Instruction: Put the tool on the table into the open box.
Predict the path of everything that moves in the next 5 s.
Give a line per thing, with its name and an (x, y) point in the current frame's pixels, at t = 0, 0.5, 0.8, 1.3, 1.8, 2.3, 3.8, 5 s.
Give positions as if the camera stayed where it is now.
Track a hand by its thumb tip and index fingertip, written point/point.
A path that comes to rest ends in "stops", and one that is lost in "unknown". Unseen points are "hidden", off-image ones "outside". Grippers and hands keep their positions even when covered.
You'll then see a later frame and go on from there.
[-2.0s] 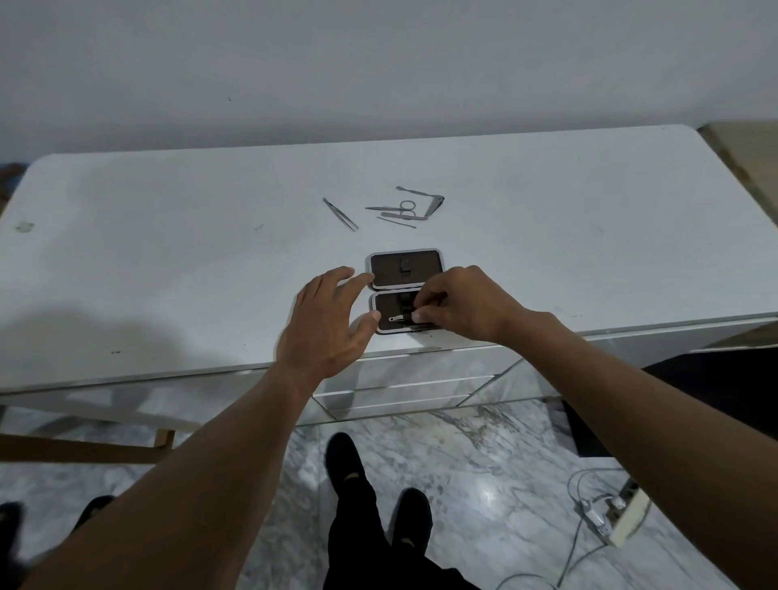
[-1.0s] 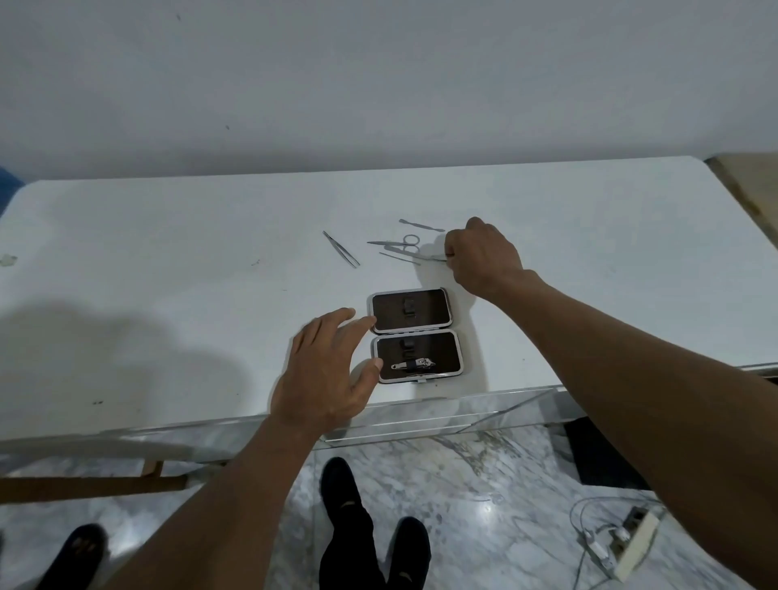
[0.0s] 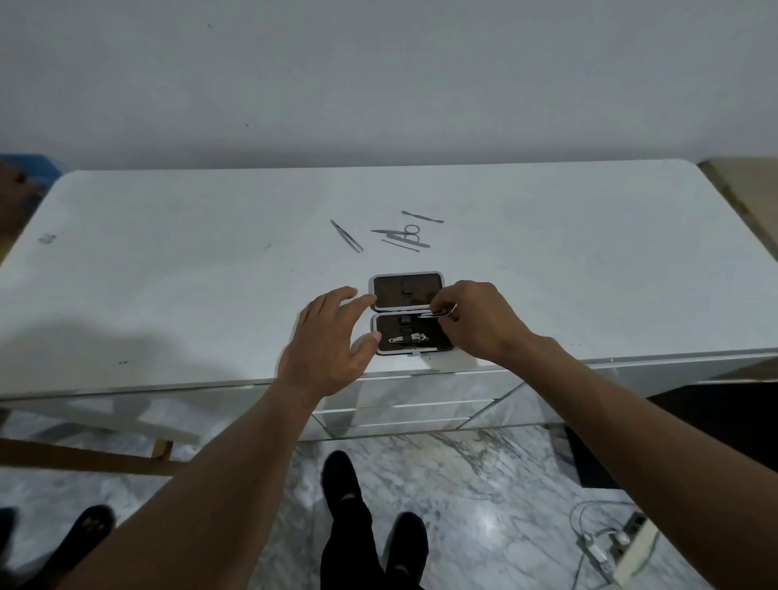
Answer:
slanted nail clipper: (436, 314) (410, 320) stops
small scissors: (401, 232) (401, 232) (401, 232) (401, 232) (401, 232) (396, 227) (435, 325) (417, 329)
right hand: (447, 315)/(432, 309) (429, 322)/(420, 315) (423, 317)/(412, 312) (414, 314)/(414, 299) (432, 227)/(427, 236) (414, 229)/(420, 222) (463, 316)/(466, 315) (438, 317)/(440, 318)

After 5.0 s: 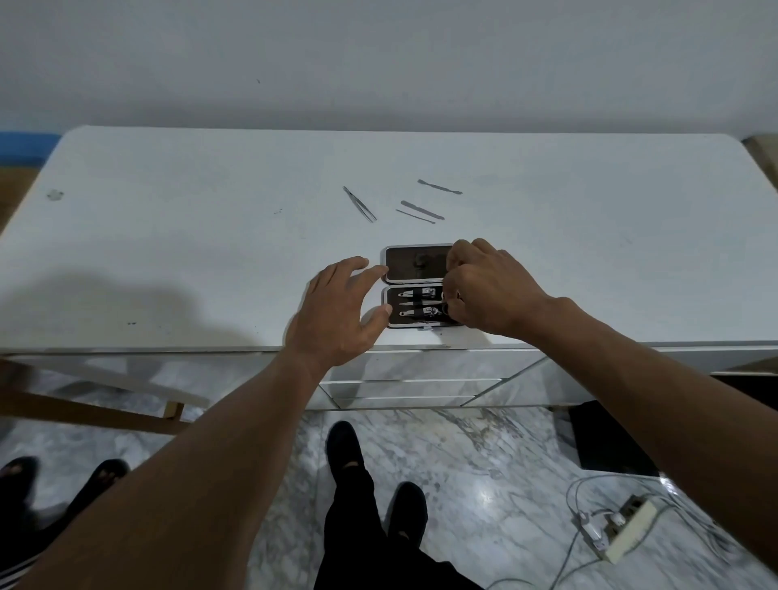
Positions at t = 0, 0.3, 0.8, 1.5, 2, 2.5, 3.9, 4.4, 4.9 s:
metal tweezers: (360, 204) (360, 204) (360, 204) (360, 204) (360, 204) (350, 198) (445, 258) (447, 263) (427, 262)
right hand: (452, 292)/(454, 293) (451, 293)/(451, 297) (443, 293)/(440, 299) (443, 277)/(441, 286) (386, 215)/(387, 223) (367, 205)/(370, 199) (483, 255)/(468, 253) (483, 259)/(469, 260) (464, 254)/(455, 260)

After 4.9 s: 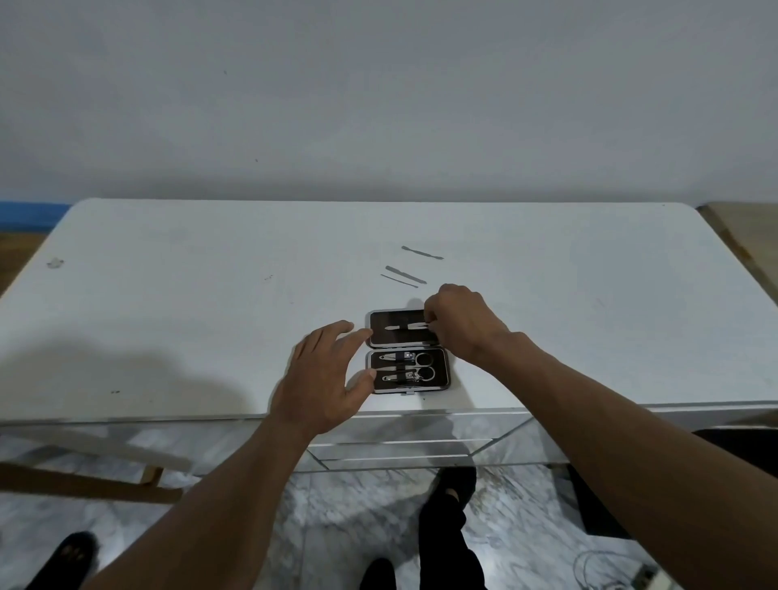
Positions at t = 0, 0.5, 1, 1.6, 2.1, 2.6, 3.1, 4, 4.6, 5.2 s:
flat metal nail file: (406, 275) (406, 275) (406, 275) (406, 275) (406, 275) (393, 266) (427, 320) (424, 336) (423, 334) (413, 335)
right hand: (445, 318)/(437, 324) (434, 324)/(426, 329) (423, 324)/(416, 327) (435, 276)/(428, 280) (420, 267)/(419, 265) (407, 280)/(415, 269) (443, 315)/(433, 314) (446, 330)/(431, 330) (442, 329)/(434, 330) (444, 328)/(425, 329)

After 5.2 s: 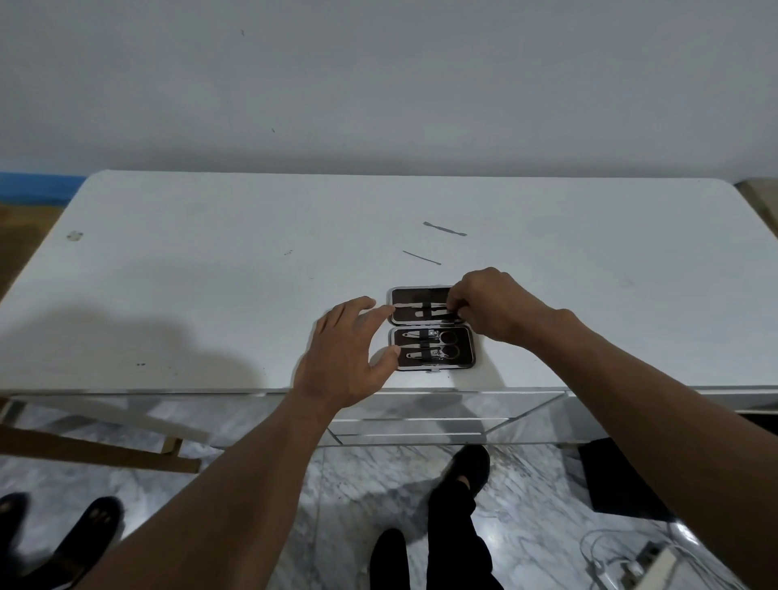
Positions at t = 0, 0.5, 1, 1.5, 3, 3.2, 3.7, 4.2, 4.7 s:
flat metal nail file: (438, 313) (418, 314) stops
double-ended cuticle pusher: (445, 229) (445, 229) (445, 229) (445, 229) hidden (450, 242) (463, 282) (463, 282) (453, 290)
right hand: (469, 306)/(448, 307) (448, 305)/(433, 307) (449, 305)/(437, 310) (451, 303)/(444, 308) (457, 231)/(452, 224) (452, 248)/(458, 244) (472, 274)/(465, 257) (470, 283)/(471, 284) (473, 285)/(465, 285)

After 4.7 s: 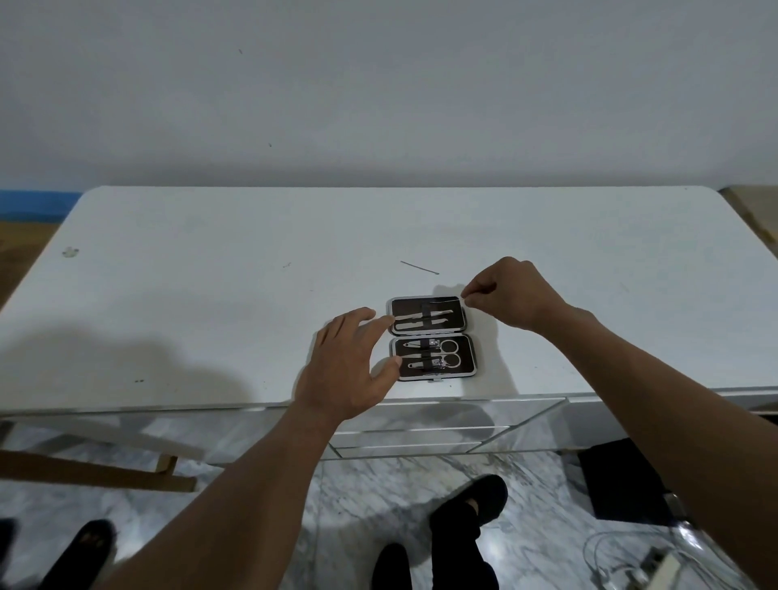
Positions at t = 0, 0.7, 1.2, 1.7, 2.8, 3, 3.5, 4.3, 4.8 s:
double-ended cuticle pusher: (452, 299) (451, 301) (426, 305) stops
thin metal pick: (419, 268) (419, 268) (419, 268) (419, 268) (419, 268) (416, 266) (433, 268) (448, 307) (436, 309)
right hand: (472, 294)/(464, 294) (478, 291)/(463, 298) (459, 296)/(445, 302) (448, 298)/(437, 306) (439, 264)/(439, 257) (430, 273)/(436, 254) (452, 275)/(452, 275) (485, 301)/(465, 304) (467, 302)/(452, 307)

